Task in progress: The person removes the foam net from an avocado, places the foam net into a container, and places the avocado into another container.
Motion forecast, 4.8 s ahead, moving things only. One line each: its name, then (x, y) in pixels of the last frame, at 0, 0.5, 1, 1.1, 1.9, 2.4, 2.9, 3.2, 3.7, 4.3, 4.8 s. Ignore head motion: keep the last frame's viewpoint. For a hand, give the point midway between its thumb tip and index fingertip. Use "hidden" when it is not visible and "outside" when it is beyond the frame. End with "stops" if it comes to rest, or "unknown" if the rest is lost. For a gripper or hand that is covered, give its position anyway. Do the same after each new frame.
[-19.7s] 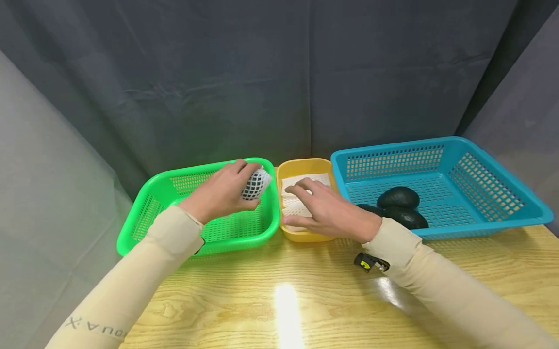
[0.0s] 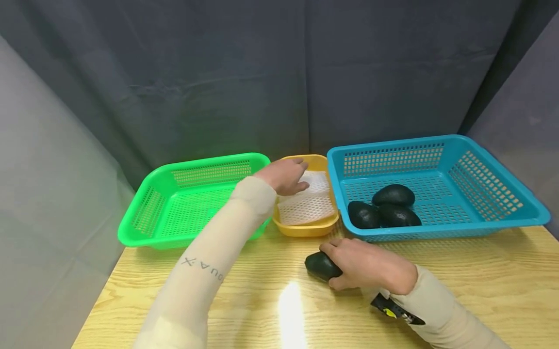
dark green avocado: (325, 267) (324, 265) (321, 261) (322, 260) (327, 243) (335, 235) (352, 219) (362, 211) (373, 202) (389, 196) (409, 192)
left hand: (316, 176) (307, 172) (307, 175) (308, 176) (316, 188) (318, 193) (328, 192) (337, 193) (354, 191) (373, 189) (379, 188)
right hand: (332, 267) (330, 264) (328, 257) (329, 256) (330, 240) (339, 232) (354, 216) (362, 209) (374, 200) (389, 193) (408, 191)

